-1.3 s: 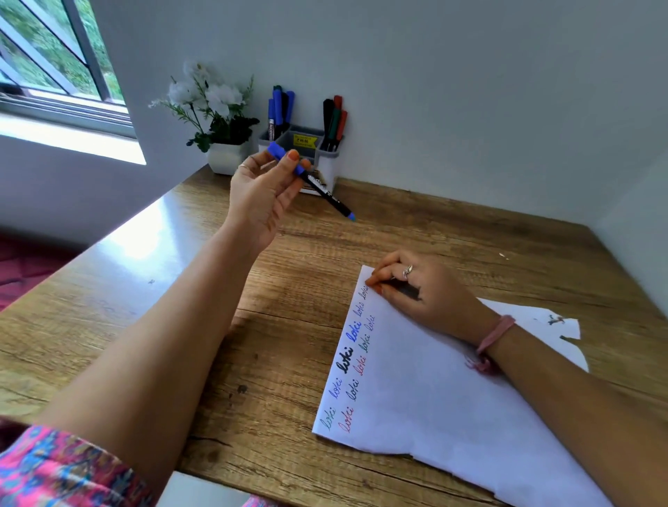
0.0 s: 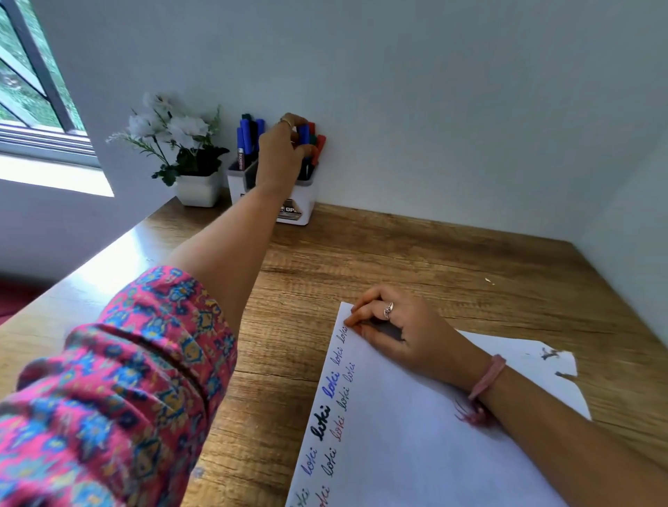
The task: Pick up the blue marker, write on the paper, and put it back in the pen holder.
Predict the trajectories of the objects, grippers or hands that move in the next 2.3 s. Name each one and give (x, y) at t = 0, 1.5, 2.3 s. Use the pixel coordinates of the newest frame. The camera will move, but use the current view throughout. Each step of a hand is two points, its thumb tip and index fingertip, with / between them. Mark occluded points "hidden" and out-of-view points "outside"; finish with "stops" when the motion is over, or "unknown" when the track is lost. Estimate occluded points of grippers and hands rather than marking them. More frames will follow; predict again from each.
left hand: (309, 145)/(302, 122) (330, 357)/(343, 315) (314, 325)/(319, 302)
right hand: (357, 325)/(344, 321) (357, 329)/(348, 317) (372, 345)/(366, 316)

